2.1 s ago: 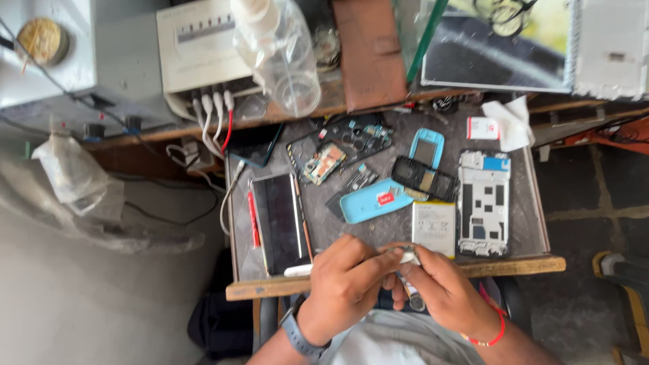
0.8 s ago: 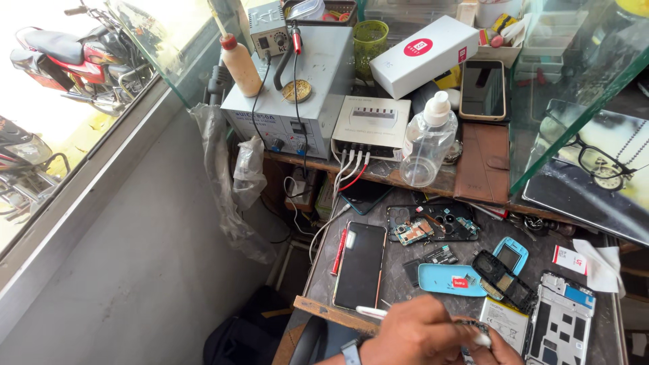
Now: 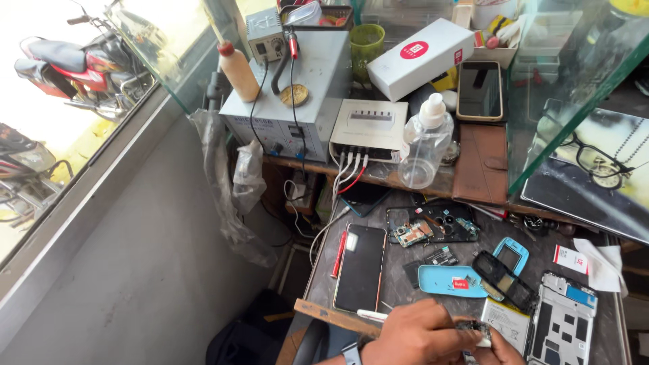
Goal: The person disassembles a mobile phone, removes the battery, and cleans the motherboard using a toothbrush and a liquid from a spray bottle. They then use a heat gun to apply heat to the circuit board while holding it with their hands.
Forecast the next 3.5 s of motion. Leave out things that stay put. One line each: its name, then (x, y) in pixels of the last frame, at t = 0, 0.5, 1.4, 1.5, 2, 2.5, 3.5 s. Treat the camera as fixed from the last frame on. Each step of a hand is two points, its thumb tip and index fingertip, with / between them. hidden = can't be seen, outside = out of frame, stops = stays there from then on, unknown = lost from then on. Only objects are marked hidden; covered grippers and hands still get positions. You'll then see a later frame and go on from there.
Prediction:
white toothbrush: (424, 327) (416, 309) (407, 300) (433, 325) (429, 319) (430, 314) (413, 303)
small blue phone circuit board with round speaker: (477, 341) (481, 331) (467, 351) (468, 342) (463, 340) (465, 337) (470, 342)
left hand: (452, 339)/(467, 328) (442, 313)/(458, 306) (447, 321)/(462, 311) (455, 331)/(472, 320) (467, 343)/(484, 316) (468, 337)/(482, 313) (442, 311)/(457, 297)
right hand: (472, 333)/(462, 317) (477, 329)/(466, 312) (468, 344)/(450, 328) (466, 342)/(449, 323) (469, 341)/(452, 318) (467, 334)/(449, 315) (472, 338)/(453, 324)

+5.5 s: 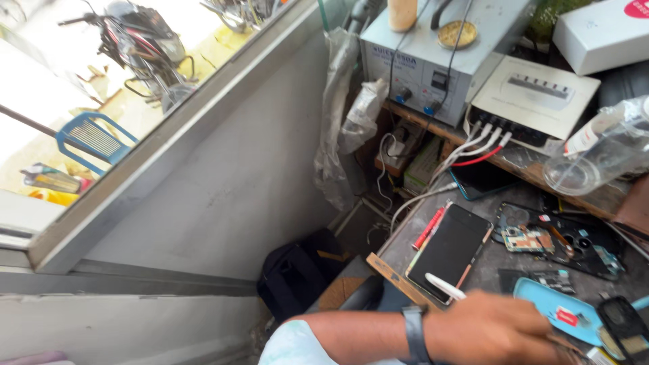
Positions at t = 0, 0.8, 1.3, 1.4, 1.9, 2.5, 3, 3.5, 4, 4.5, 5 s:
white toothbrush: (487, 307) (499, 308) (496, 315) (507, 329) (504, 321) (523, 334) (492, 297) (478, 308) (505, 324) (518, 325) (518, 324)
small blue phone circuit board with round speaker: hidden outside outside (527, 361) outside outside outside outside outside outside outside
left hand: (526, 356)/(557, 356) (535, 356)/(557, 353) (529, 358)/(557, 355) (531, 363)/(564, 360) (523, 340)/(563, 342) outside (521, 311)/(536, 303) (493, 314)/(505, 307) (518, 341)/(551, 338) (534, 354)/(574, 352) (539, 363)/(585, 362)
right hand: (552, 351)/(543, 332) (544, 358)/(534, 338) (530, 358)/(517, 338) (530, 356)/(518, 336) outside/(534, 357) outside/(523, 357) outside/(539, 353) outside/(547, 351) outside/(545, 359) outside outside

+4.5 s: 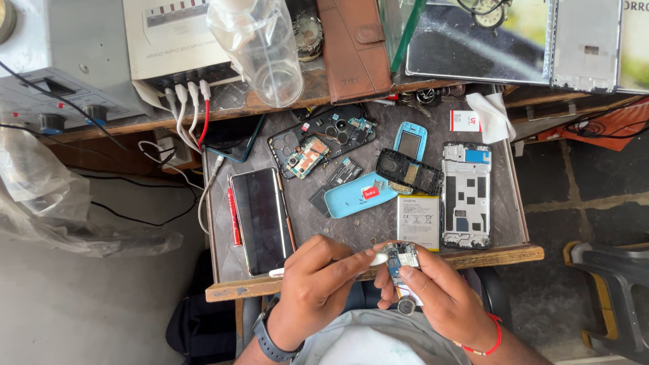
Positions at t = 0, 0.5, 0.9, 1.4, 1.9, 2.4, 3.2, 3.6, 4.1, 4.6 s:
white toothbrush: (329, 266) (328, 264) (341, 260) (345, 260) (348, 259) (343, 259) (337, 260) (335, 266) (326, 260) (338, 257)
small blue phone circuit board with round speaker: (405, 270) (400, 274) (397, 265) (398, 263) (401, 264) (401, 264) (398, 262) (400, 256) (411, 221) (424, 207)
left hand: (358, 269)/(369, 251) (366, 271)/(381, 250) (369, 275)/(386, 254) (376, 269)/(390, 255) (386, 271)/(393, 261) (373, 269)/(387, 251) (373, 269)/(383, 259) (367, 267)/(374, 257) (360, 262)/(371, 252) (368, 261)/(381, 251)
right hand: (407, 269)/(382, 254) (398, 273)/(377, 269) (399, 270)/(378, 265) (401, 266)/(381, 263) (404, 266)/(382, 257) (402, 265)/(380, 257) (402, 265)/(379, 256) (406, 254)/(385, 243) (411, 218)/(398, 209) (411, 207)/(398, 197)

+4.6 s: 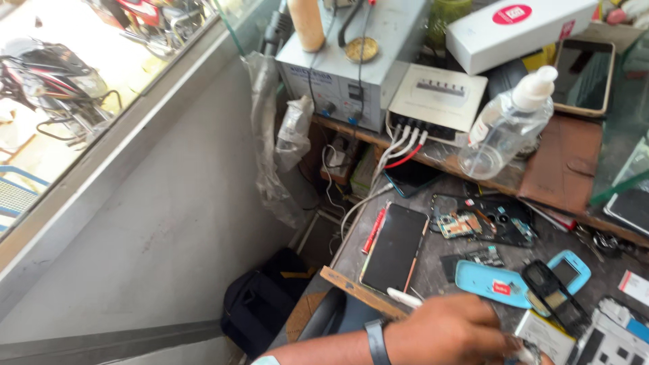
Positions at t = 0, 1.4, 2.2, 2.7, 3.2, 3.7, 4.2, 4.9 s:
white toothbrush: (456, 323) (437, 302) (445, 321) (456, 325) (465, 331) (472, 329) (463, 319) (459, 322)
small blue phone circuit board with round speaker: (525, 355) outside outside outside outside outside outside outside
left hand: (484, 347)/(508, 346) (462, 307)/(480, 296) (469, 325)/(481, 312) (477, 338)/(499, 324) (479, 361)/(514, 350) (485, 364)/(506, 351) (484, 358)/(503, 347) (482, 352)/(504, 349)
right hand: (512, 344)/(499, 325) outside/(493, 343) outside/(497, 339) outside/(498, 352) outside/(495, 362) outside outside outside/(496, 357)

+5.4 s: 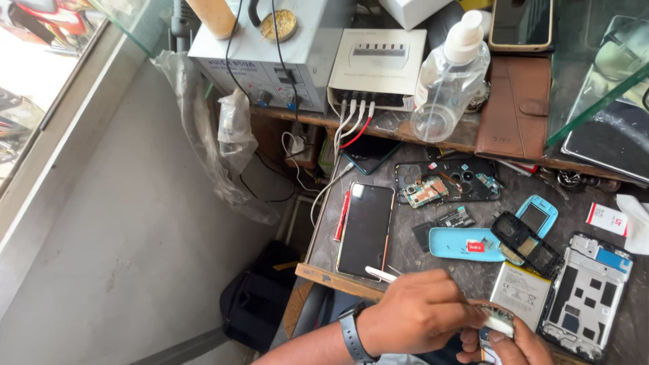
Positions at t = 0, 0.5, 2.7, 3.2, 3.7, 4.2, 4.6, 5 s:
small blue phone circuit board with round speaker: (495, 331) (502, 312) hidden (524, 304) (510, 309) (494, 314) (489, 325) (489, 322)
left hand: (457, 314)/(475, 308) (453, 317)/(469, 313) (470, 324)/(481, 318) (464, 317)/(478, 316) (470, 320)/(476, 319) (462, 313)/(471, 312) (466, 323)/(476, 319) (457, 308)/(466, 304)
right hand: (496, 333)/(480, 308) (502, 309)/(489, 290) unknown

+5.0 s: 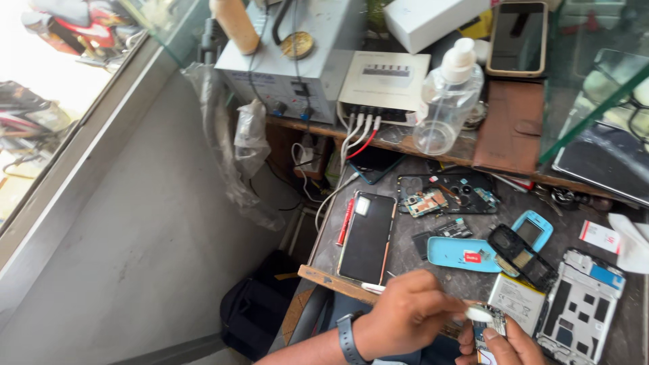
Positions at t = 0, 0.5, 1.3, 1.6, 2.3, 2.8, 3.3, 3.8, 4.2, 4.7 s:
white toothbrush: (428, 302) (429, 297) (416, 306) (421, 307) (409, 306) (410, 307) (424, 300) (408, 297) (397, 302) (400, 281)
small blue phone circuit board with round speaker: (489, 334) (497, 323) (476, 332) (482, 337) (490, 333) (478, 329) (477, 329) (501, 319) (513, 311) (507, 289)
left hand: (451, 310)/(459, 305) (449, 319)/(458, 316) (439, 303)/(456, 295) (451, 312)/(470, 308) (449, 307)/(461, 298) (453, 313)/(469, 300) (468, 320)/(485, 297) (447, 302)/(464, 290) (427, 306)/(436, 299) (336, 150)/(290, 103)
right hand: (490, 329)/(476, 308) (494, 320)/(481, 301) (481, 329)/(461, 316) (485, 336)/(463, 315) (503, 330)/(471, 302) (479, 329)/(460, 306) (476, 328)/(467, 322) (501, 316)/(484, 294) (521, 302)/(501, 283) (512, 284)/(494, 264)

